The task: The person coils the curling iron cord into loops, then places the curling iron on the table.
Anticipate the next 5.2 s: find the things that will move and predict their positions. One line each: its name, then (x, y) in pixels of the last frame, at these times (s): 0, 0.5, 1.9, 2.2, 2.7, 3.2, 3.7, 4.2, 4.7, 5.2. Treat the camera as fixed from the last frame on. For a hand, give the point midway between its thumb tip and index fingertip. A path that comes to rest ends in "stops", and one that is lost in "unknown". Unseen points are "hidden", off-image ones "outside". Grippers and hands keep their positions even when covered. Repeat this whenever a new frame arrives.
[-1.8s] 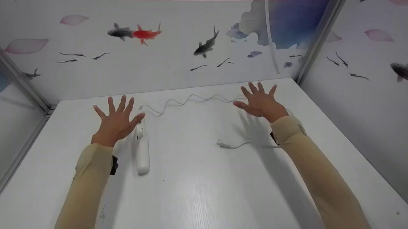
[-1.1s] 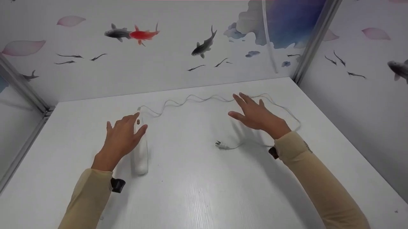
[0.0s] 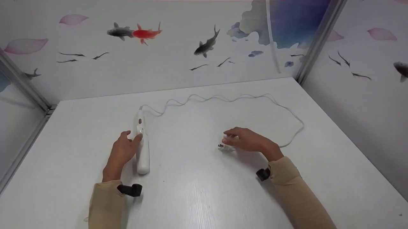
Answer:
white curling iron: (143, 144) (143, 144) (141, 141) (138, 140) (136, 137) (131, 134) (140, 136) (153, 135) (159, 138) (156, 135)
left hand: (139, 133) (145, 137) (146, 144) (143, 142) (140, 141) (137, 139) (143, 141) (155, 139) (164, 145) (161, 141)
right hand: (226, 138) (227, 148) (228, 151) (231, 153) (247, 148) (266, 144) (288, 141) (298, 136) (294, 136) (286, 124)

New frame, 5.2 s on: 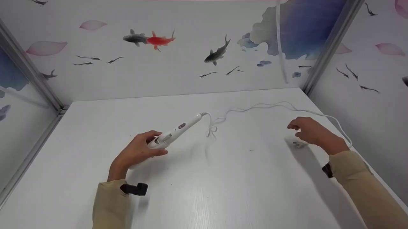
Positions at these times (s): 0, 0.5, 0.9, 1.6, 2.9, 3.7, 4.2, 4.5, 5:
white curling iron: (166, 138) (168, 137) (170, 137) (175, 138) (184, 140) (192, 154) (195, 155) (192, 150) (186, 138)
white power cord with plug: (272, 105) (272, 105) (272, 105) (272, 105) (276, 109) (276, 107) (276, 107) (278, 107) (279, 112)
left hand: (170, 144) (172, 143) (172, 142) (176, 143) (183, 145) (189, 158) (192, 158) (189, 153) (182, 143)
right hand: (293, 133) (258, 130) (235, 130) (219, 135) (214, 148) (223, 149) (220, 146) (218, 146) (215, 145)

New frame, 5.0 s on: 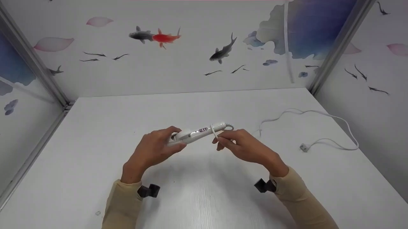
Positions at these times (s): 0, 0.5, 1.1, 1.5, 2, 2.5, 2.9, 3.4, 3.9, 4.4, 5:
white curling iron: (189, 136) (192, 138) (199, 150) (196, 148) (193, 143) (193, 141) (193, 141) (196, 146) (199, 149) (199, 148) (194, 139)
white power cord with plug: (285, 112) (287, 115) (288, 114) (288, 115) (294, 121) (294, 124) (293, 126) (292, 125) (291, 124) (289, 128) (288, 132)
left hand: (186, 141) (188, 143) (195, 153) (193, 151) (190, 147) (190, 145) (190, 145) (193, 149) (196, 152) (196, 152) (191, 143)
right hand: (219, 144) (223, 147) (229, 141) (230, 137) (228, 146) (227, 152) (229, 147) (235, 138) (230, 133) (227, 134) (225, 141)

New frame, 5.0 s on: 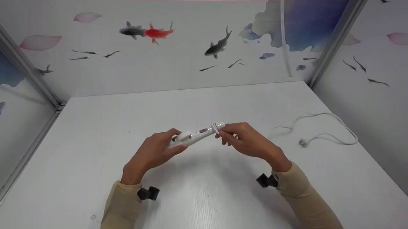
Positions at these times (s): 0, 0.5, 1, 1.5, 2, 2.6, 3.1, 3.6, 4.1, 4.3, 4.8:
white curling iron: (190, 137) (190, 136) (192, 140) (199, 149) (197, 147) (191, 137) (190, 136) (196, 143) (202, 150) (202, 150) (198, 143)
white power cord with plug: (287, 128) (287, 131) (286, 130) (283, 129) (277, 133) (274, 133) (273, 130) (271, 129) (269, 124) (267, 123) (264, 119)
left hand: (187, 142) (187, 141) (189, 145) (195, 154) (194, 151) (188, 143) (188, 142) (193, 148) (199, 156) (200, 156) (195, 148)
right hand: (222, 139) (227, 142) (230, 137) (229, 136) (225, 133) (223, 142) (225, 142) (230, 139) (227, 136) (225, 137) (224, 131)

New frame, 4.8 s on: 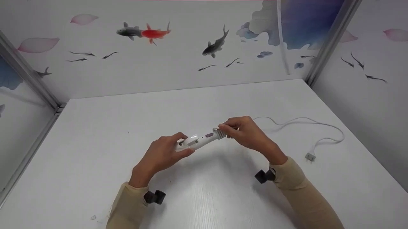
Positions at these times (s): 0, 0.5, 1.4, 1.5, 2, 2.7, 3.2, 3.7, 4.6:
white curling iron: (196, 142) (190, 136) (195, 136) (195, 136) (196, 138) (205, 150) (202, 148) (196, 137) (196, 133)
white power cord with plug: (261, 117) (266, 137) (218, 129) (218, 128) (221, 128) (228, 144) (225, 140) (215, 126) (215, 123)
left hand: (194, 147) (188, 141) (192, 142) (192, 142) (194, 142) (201, 155) (200, 153) (194, 142) (193, 139)
right hand: (222, 130) (218, 138) (222, 140) (221, 139) (226, 137) (229, 127) (222, 131) (220, 131) (227, 136)

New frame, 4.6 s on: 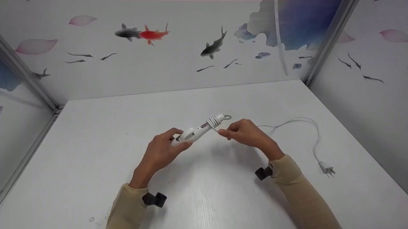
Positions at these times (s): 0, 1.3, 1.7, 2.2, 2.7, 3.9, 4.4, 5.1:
white curling iron: (194, 134) (204, 149) (205, 152) (202, 147) (196, 137) (199, 137) (203, 143) (209, 154)
white power cord with plug: (214, 123) (226, 143) (226, 145) (222, 140) (213, 127) (217, 127) (223, 133) (230, 149)
left hand: (191, 140) (201, 155) (201, 157) (199, 152) (193, 143) (196, 143) (200, 147) (205, 159)

